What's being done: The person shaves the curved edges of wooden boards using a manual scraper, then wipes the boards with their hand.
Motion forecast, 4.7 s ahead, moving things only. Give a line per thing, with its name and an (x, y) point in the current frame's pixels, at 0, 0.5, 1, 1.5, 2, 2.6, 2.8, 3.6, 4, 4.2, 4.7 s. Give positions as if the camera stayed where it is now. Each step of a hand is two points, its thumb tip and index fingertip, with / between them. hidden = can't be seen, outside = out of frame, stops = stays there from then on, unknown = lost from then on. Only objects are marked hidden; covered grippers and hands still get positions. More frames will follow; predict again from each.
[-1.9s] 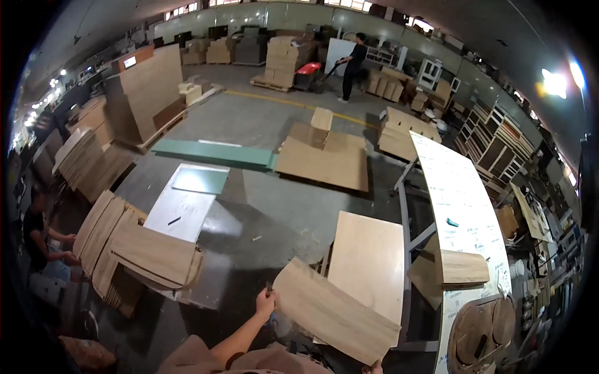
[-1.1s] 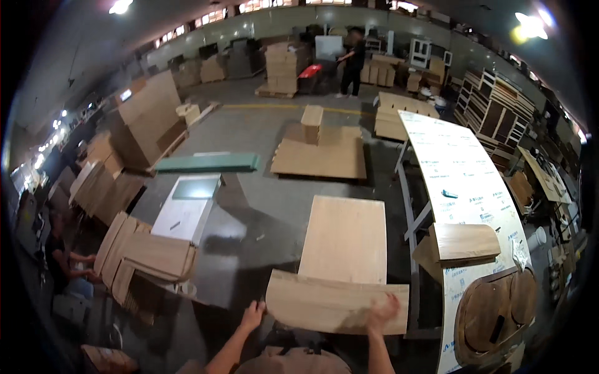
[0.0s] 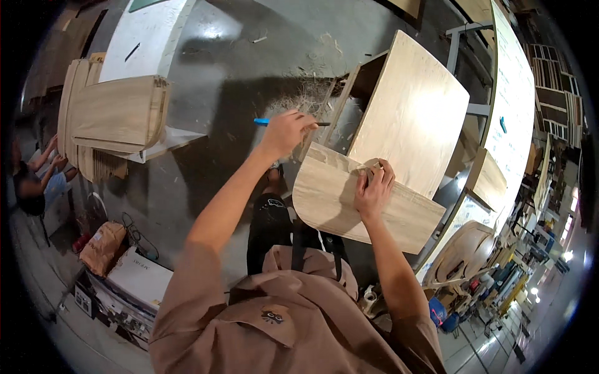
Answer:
wooden board with rounded corner: (365, 200) (361, 198) (356, 196) (358, 195) (382, 209) (371, 199) (376, 207) (378, 183) (360, 179) (358, 186) (370, 183)
blue-handled scraper: (290, 122) (295, 121) (274, 194) (277, 209) (279, 218) (268, 191) (272, 203) (297, 146) (288, 151) (267, 181) (268, 232)
left hand: (309, 133)/(309, 131) (323, 136)/(319, 134) (294, 206)/(315, 201) (297, 208)/(305, 195) (292, 214)/(275, 202) (283, 186)/(273, 172) (285, 198)/(279, 186) (338, 146)/(323, 135) (311, 149)/(299, 151) (286, 171)/(278, 174) (272, 218)/(273, 214)
right hand: (364, 171)/(372, 168) (366, 175)/(374, 171) (372, 175)/(378, 169) (365, 167)/(375, 163) (352, 226)/(368, 207) (414, 238)/(420, 231) (419, 242)/(422, 236) (455, 186)/(461, 186) (419, 195)/(436, 187) (388, 204)/(411, 186) (388, 189)/(410, 171)

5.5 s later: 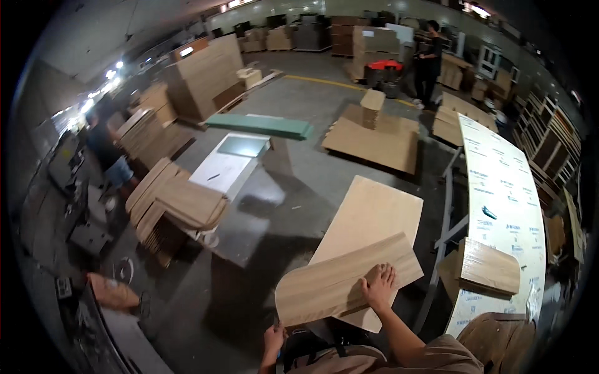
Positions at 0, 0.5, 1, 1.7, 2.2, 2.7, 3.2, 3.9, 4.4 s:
wooden board with rounded corner: (346, 281) (349, 283) (345, 291) (343, 291) (346, 290) (349, 289) (352, 289) (331, 276) (327, 277)
blue-handled scraper: (277, 338) (299, 369) (292, 351) (289, 342) (284, 335) (278, 298) (283, 290) (290, 329) (290, 332)
left hand: (281, 324)/(281, 332) (292, 356)/(294, 358) (299, 353)/(289, 343) (294, 346)/(289, 335) (287, 340)/(284, 328) (277, 306)/(280, 294) (280, 296)/(287, 285) (293, 335)/(289, 324) (294, 338)/(289, 325)
right hand: (360, 281)/(375, 266) (306, 286)/(307, 268) (310, 284)/(312, 267) (309, 284)/(313, 268) (309, 287)/(311, 270) (309, 288)/(312, 270) (360, 289)/(379, 273) (326, 256)/(334, 239) (322, 256)/(329, 238)

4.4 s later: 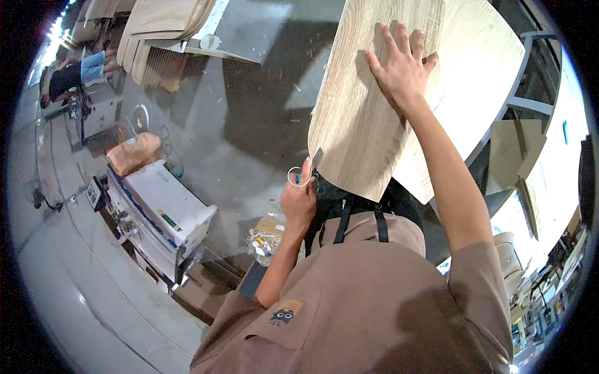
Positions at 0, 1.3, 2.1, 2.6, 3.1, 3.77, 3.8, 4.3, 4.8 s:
wooden board with rounded corner: (373, 89) (374, 50) (377, 53) (389, 48) (389, 45) (376, 69) (376, 69) (366, 87) (370, 76)
blue-handled scraper: (307, 168) outside (334, 7) (358, 0) outside (288, 63) (288, 66) (334, 192) (335, 196)
left hand: (312, 178)/(307, 158) outside (345, 11)/(346, 7) (366, 3)/(367, 0) outside (293, 81)/(315, 73) (295, 82)/(317, 73) (348, 191)/(360, 180) (352, 200)/(367, 193)
right hand: (369, 51)/(384, 24) (371, 64)/(380, 36) (367, 65)/(385, 42) (382, 48)/(405, 29) (381, 46)/(403, 26) (386, 41)/(404, 20) (387, 41)/(404, 20) (384, 33)/(408, 18) (379, 31)/(401, 12)

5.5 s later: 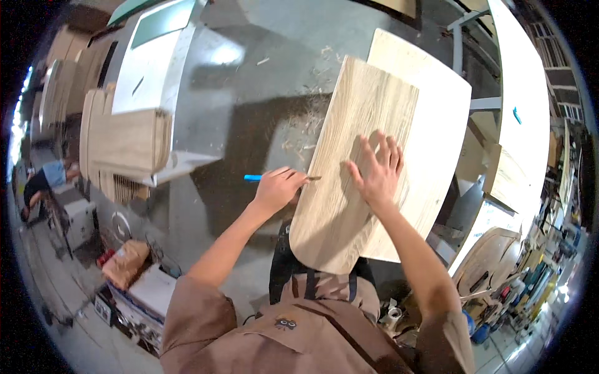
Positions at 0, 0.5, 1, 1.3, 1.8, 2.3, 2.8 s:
wooden board with rounded corner: (354, 164) (360, 156) (360, 156) (358, 154) (351, 172) (343, 180) (339, 173)
blue-handled scraper: (281, 178) (327, 61) (331, 47) (298, 108) (272, 190) (320, 276) (301, 281)
left hand: (305, 181)/(301, 177) (334, 61)/(333, 63) (345, 49)/(355, 41) (310, 122)/(330, 118) (290, 207)/(305, 200) (335, 270)/(340, 260) (307, 275)/(300, 268)
right hand: (350, 162)/(363, 137) (348, 168)/(362, 143) (347, 168)/(362, 144) (348, 166)/(362, 141) (354, 160)/(364, 135) (347, 152)/(359, 128) (310, 252)/(309, 220)

